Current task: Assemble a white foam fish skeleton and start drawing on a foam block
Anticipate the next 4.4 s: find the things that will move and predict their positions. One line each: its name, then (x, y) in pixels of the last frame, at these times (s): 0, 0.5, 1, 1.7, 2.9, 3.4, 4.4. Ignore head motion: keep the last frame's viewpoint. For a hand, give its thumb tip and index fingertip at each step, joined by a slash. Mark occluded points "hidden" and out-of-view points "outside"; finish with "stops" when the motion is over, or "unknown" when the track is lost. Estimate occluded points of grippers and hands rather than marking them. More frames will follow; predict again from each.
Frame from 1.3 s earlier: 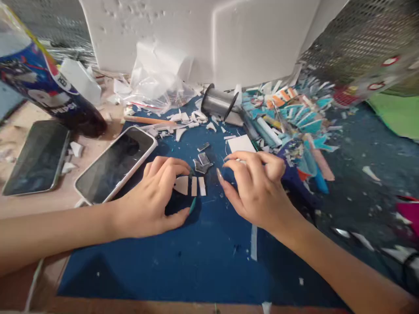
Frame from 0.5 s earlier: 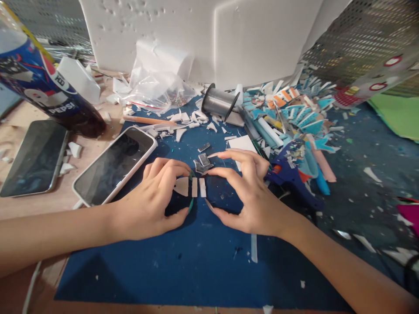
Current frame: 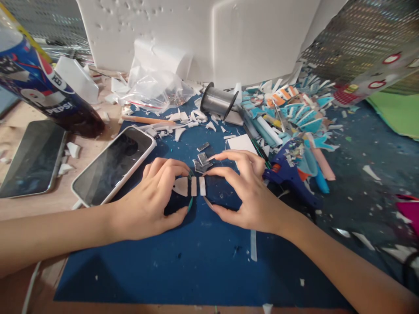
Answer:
left hand: (184, 199)/(188, 180) (183, 199)/(186, 181) (183, 199)/(187, 181) (180, 196)/(186, 190) (207, 136)/(196, 132) (206, 130)/(200, 124) (243, 199)/(234, 173)
right hand: (212, 198)/(209, 176) (212, 198)/(209, 175) (212, 199)/(209, 176) (229, 190)/(212, 173) (271, 161)/(269, 148) (288, 189)/(289, 176) (288, 179)/(298, 161)

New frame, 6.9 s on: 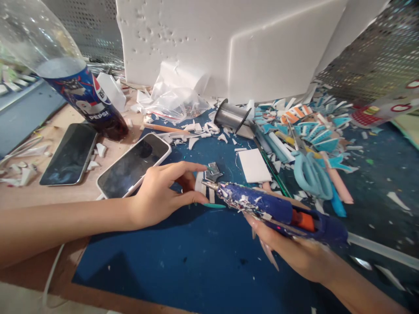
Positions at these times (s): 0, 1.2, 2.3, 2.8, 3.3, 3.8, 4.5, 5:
small white foam strip: (199, 181) (198, 180) (200, 178) (199, 177) (210, 195) (211, 200) (235, 196) (231, 200)
left hand: (211, 198)/(205, 172) (206, 190)/(204, 170) (203, 187)/(204, 170) (203, 187)/(204, 168) (217, 212)/(218, 181) (217, 217)/(227, 188) (220, 258)/(208, 229) (219, 251)/(213, 223)

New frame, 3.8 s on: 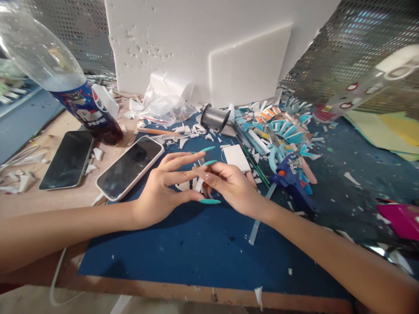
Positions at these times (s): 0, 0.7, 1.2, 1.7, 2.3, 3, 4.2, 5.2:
white foam fish skeleton: (187, 185) (187, 185) (193, 182) (193, 184) (193, 184) (196, 184) (192, 183) (192, 182)
small white foam strip: (199, 184) (221, 183) (219, 187) (219, 186) (220, 186) (218, 187) (213, 187) (213, 186)
left hand: (205, 197)/(211, 173) (210, 229)/(199, 209) (209, 227)/(204, 207) (205, 222)/(204, 206) (202, 216)/(204, 206) (198, 203)/(201, 189) (194, 193)/(194, 178) (192, 191)/(193, 178)
right hand: (197, 172)/(196, 180) (225, 172)/(240, 187) (220, 177)/(232, 193) (232, 192)/(234, 173) (227, 197)/(228, 181) (225, 196)/(227, 182) (222, 198)/(218, 181) (222, 193)/(223, 183)

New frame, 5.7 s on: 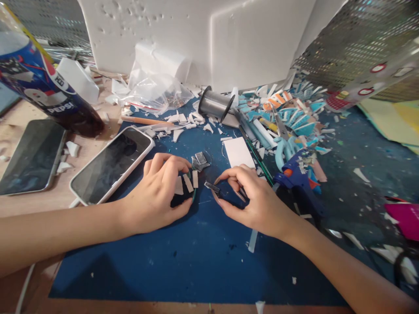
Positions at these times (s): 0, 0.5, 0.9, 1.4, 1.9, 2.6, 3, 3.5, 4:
white foam fish skeleton: (185, 183) (184, 182) (183, 182) (183, 183) (183, 182) (182, 179) (181, 175) stops
small white foam strip: (211, 187) (211, 185) (212, 182) (212, 181) (213, 178) (222, 166) (221, 169) (239, 157) (225, 169)
left hand: (187, 191)/(187, 177) (186, 189)/(187, 176) (186, 190)/(187, 176) (186, 190)/(187, 176) (186, 190)/(187, 176) (183, 185)/(183, 174) (181, 181)/(181, 172) stops
right hand: (221, 194)/(221, 185) (221, 193)/(220, 183) (223, 191)/(223, 180) (222, 189)/(223, 178) (222, 187)/(224, 177) (231, 176)/(235, 166) (229, 178)/(233, 168) (243, 168)/(251, 158) (234, 178)/(236, 167)

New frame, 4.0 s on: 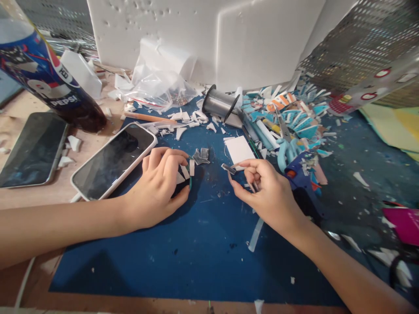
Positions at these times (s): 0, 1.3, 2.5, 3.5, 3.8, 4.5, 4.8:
small white foam strip: (227, 168) (272, 156) (236, 172) (237, 173) (250, 172) (254, 166) (250, 166)
left hand: (183, 180)/(186, 170) (188, 182)/(193, 165) (186, 191)/(199, 183) (184, 194)/(197, 190) (167, 180)/(181, 175) (188, 186)/(178, 159) (183, 187)/(176, 161)
right hand: (236, 178)/(239, 168) (268, 158)/(271, 154) (231, 174)/(238, 171) (231, 175)/(239, 172) (246, 175)/(254, 169) (250, 171)/(255, 165) (248, 173)/(251, 164)

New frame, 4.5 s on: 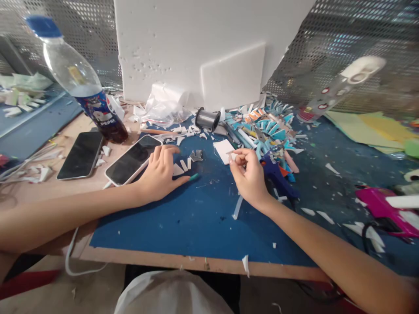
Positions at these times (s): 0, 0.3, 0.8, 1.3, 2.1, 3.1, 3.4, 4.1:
small white foam strip: (233, 157) (231, 158) (222, 157) hidden hidden hidden hidden hidden
left hand: (188, 175)/(180, 154) (184, 176)/(178, 156) (178, 175)/(177, 158) (178, 180)/(182, 160) (178, 179)/(181, 162) (176, 176)/(177, 160) (175, 175)/(176, 160) (173, 178)/(184, 169)
right hand: (231, 161)/(234, 155) (230, 163)/(232, 156) (224, 169)/(223, 156) (199, 185)/(198, 163) (200, 179)/(197, 168) (232, 158)/(225, 155) (239, 153)/(237, 144) (227, 162)/(221, 146)

